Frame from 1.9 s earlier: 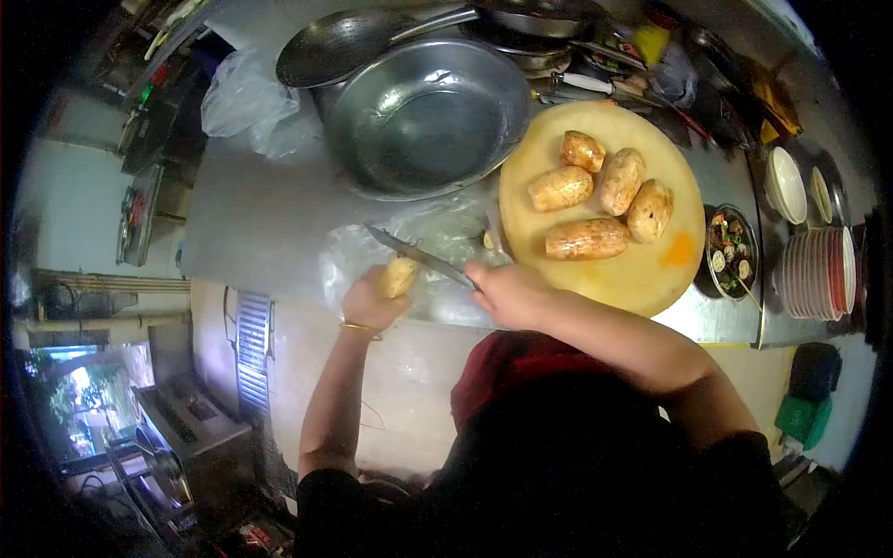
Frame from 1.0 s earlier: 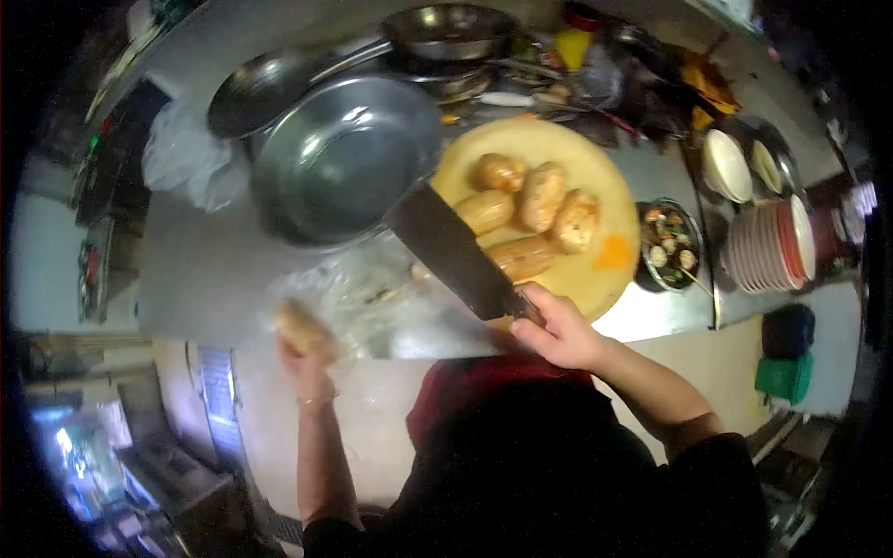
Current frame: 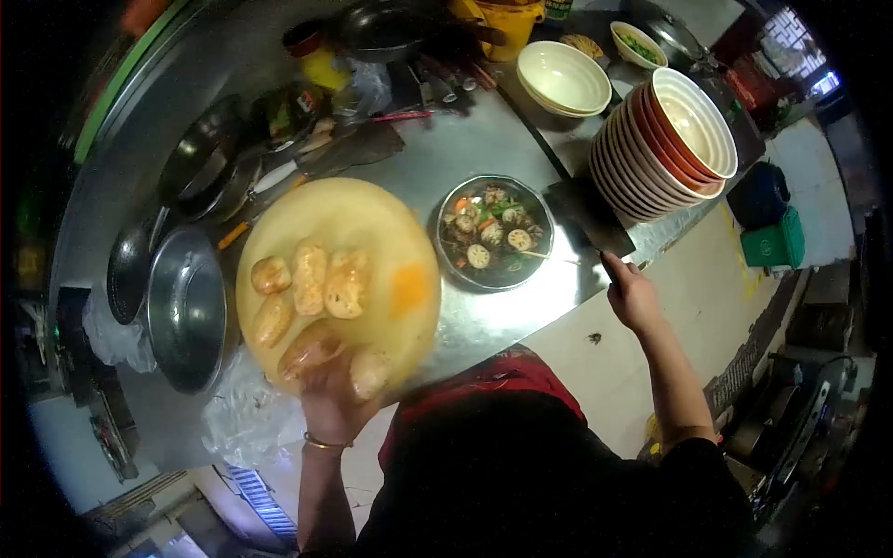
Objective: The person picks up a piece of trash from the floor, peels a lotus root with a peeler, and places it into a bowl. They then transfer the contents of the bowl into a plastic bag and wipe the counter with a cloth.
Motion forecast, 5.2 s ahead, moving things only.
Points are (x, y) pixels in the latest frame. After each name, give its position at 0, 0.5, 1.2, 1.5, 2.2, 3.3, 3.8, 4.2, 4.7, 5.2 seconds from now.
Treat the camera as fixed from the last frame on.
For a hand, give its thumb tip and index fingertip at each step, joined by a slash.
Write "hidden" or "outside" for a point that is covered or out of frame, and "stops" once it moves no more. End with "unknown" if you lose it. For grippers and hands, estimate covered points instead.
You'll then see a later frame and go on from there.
lotus root segment: (368, 372) (371, 338) stops
cleaver with dark blade and brown handle: (592, 223) (573, 206) (583, 233) stops
small dark vegetable scrap: (594, 338) (594, 338) (594, 338) (594, 338) (594, 338) (593, 337) (600, 345) (646, 343) (596, 394) (496, 285)
left hand: (374, 394)/(348, 350) (393, 364)/(370, 331) (468, 421)/(482, 396) (523, 430)/(536, 414) (629, 373)/(635, 370) (591, 337)/(594, 329) (599, 349)/(598, 341) (647, 345)/(646, 336) (605, 397)/(588, 389) (505, 287)/(484, 265)
right hand: (617, 286)/(608, 256) (609, 276)/(612, 263) (573, 435)/(569, 437) (644, 481)/(629, 474) (681, 402)/(675, 398) (571, 383)/(570, 383) (610, 378)/(606, 376) (698, 406)/(700, 400) unknown

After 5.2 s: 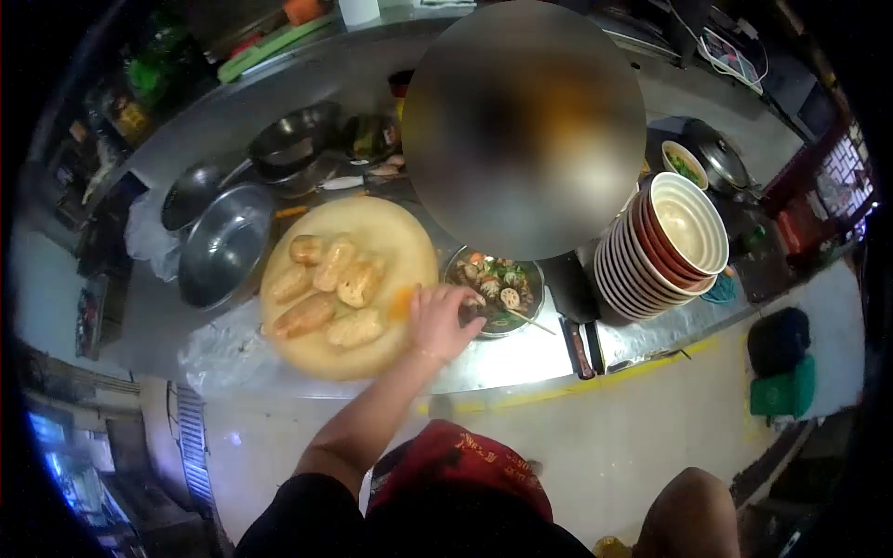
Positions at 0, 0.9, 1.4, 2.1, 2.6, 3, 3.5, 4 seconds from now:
lotus root segment: (354, 329) (354, 329) (354, 329) (361, 326) (390, 320) (467, 321) (481, 321) (462, 315)
metal peeler with orange wooden handle: hidden (349, 171) (346, 193) (474, 199) (515, 298) (535, 280) (523, 271) (515, 291)
left hand: (479, 321)/(467, 295) (317, 384)/(296, 363) (350, 506)/(320, 501) (352, 343)/(344, 309) (373, 328)/(386, 296) (476, 337)/(467, 294) (505, 333)/(483, 297) (472, 321)/(468, 282)

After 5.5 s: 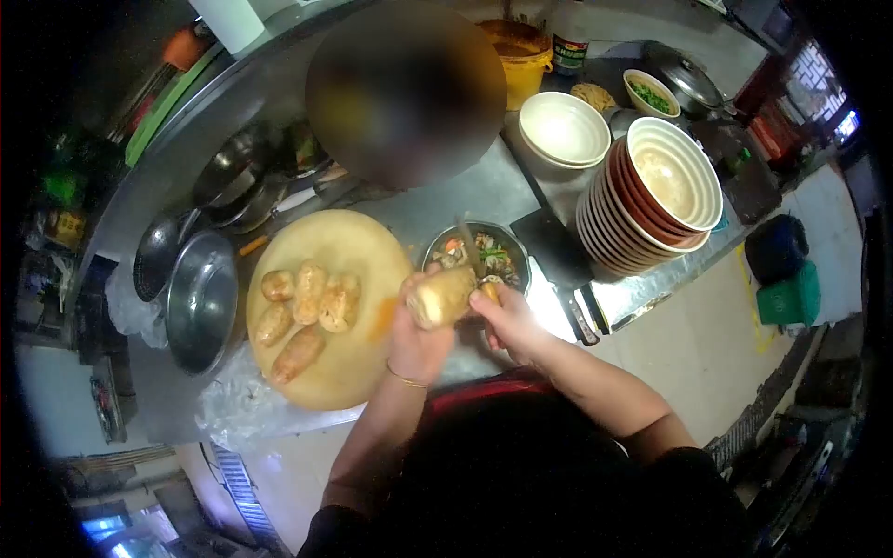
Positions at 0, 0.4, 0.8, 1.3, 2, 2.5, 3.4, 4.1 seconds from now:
lotus root segment: (442, 296) (435, 296) (437, 305) (434, 308) (433, 328) (438, 303) stops
metal peeler with orange wooden handle: (472, 252) (474, 230) (436, 318) (431, 312) (457, 293) (438, 314) (438, 293) (429, 307)
left hand: (417, 297)/(426, 272) (405, 292)/(437, 274) (409, 292)/(438, 279) (410, 296)/(433, 289) (412, 314)/(440, 304) (415, 286)/(436, 276) stops
right hand: (472, 294)/(470, 296) (497, 277)/(492, 263) (484, 328)/(491, 314) (479, 324)/(484, 310) (498, 298)/(506, 290) (482, 330)/(497, 317) (486, 305)/(498, 293) (481, 319)/(489, 303)

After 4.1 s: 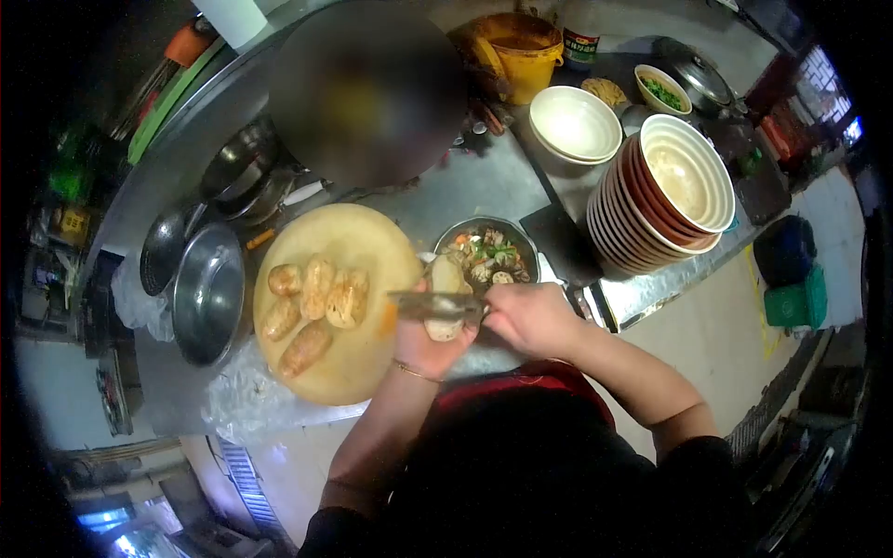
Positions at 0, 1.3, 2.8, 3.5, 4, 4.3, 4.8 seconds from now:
lotus root segment: (445, 296) (441, 306) (453, 311) (440, 314) (454, 303) (445, 316) (458, 321)
metal peeler with orange wooden handle: (438, 306) (474, 260) (488, 261) (482, 276) (444, 341) (505, 252) (492, 259)
left hand: (417, 282)/(445, 272) (414, 289)/(448, 274) (432, 292)/(459, 284) (438, 312)/(437, 281) (429, 279)/(463, 275) (416, 286)/(456, 288) (432, 292)/(473, 293)
right hand: (490, 319)/(498, 302) (505, 295)/(515, 290) (508, 282)/(515, 284) (511, 299)/(518, 298) (494, 340)/(503, 318) (542, 270)/(552, 264) (526, 276)/(536, 268)

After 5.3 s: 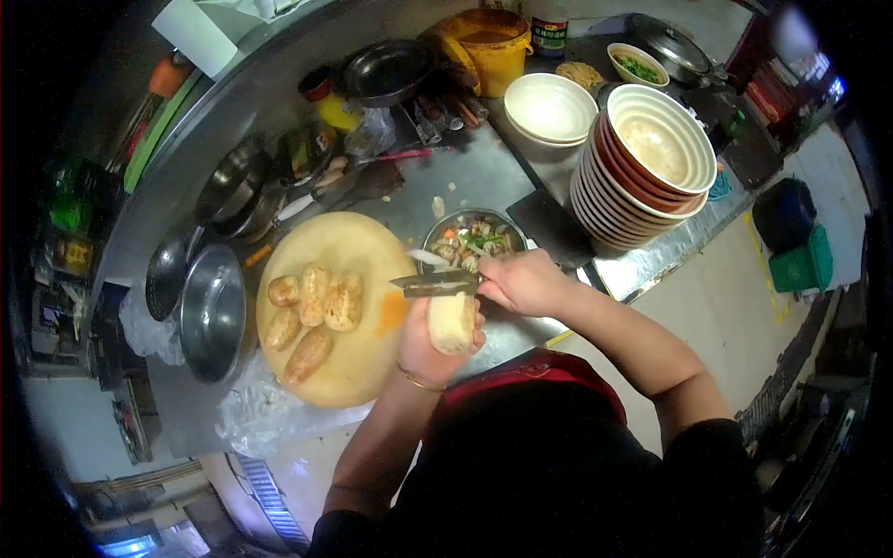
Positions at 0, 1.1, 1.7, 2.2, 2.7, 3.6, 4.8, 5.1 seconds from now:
lotus root segment: (451, 314) (438, 301) (436, 309) (433, 309) (412, 297) (437, 316) (433, 291) (435, 298)
metal peeler with orange wooden handle: (438, 283) (463, 281) (478, 244) (446, 264) (488, 258) (464, 257) (432, 328) (483, 258)
left hand: (426, 287)/(465, 288) (413, 278)/(446, 271) (405, 287)/(445, 282) (408, 294)/(427, 280) (378, 283)/(414, 260) (414, 296)/(447, 286) (407, 278)/(430, 265) (415, 280)/(440, 275)
right hand: (482, 287)/(494, 275) (507, 289)/(517, 275) (510, 262)/(522, 258) (480, 286)/(496, 280) (516, 286)/(523, 284) (501, 264)/(515, 255) (481, 332)/(489, 311) (513, 271)/(523, 259)

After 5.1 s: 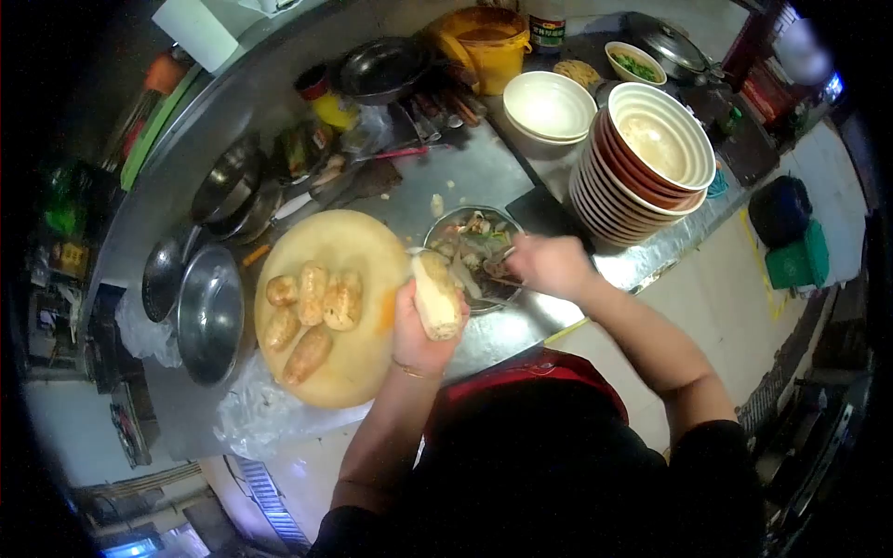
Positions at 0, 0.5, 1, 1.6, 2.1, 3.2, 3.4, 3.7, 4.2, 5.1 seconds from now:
metal peeler with orange wooden handle: (484, 255) (479, 238) (480, 243) (465, 260) (463, 261) (487, 240) (434, 316) (442, 308) (477, 244) (474, 247)
left hand: (417, 277)/(442, 272) (427, 279)/(457, 275) (427, 287)/(440, 272) (413, 262)/(439, 251) (424, 258)/(445, 246) (416, 275)/(442, 269) (414, 271)/(441, 260) (422, 277)/(453, 271) (428, 274)/(457, 273) (452, 289)/(438, 260)
right hand: (514, 268)/(524, 255) (509, 249)/(520, 245) (503, 259)/(516, 256) (501, 286)/(510, 282) (505, 285)/(509, 275) (511, 256)/(525, 254) (482, 321)/(489, 301) (488, 314)/(495, 292) (506, 260)/(517, 253) (491, 273)/(502, 271)

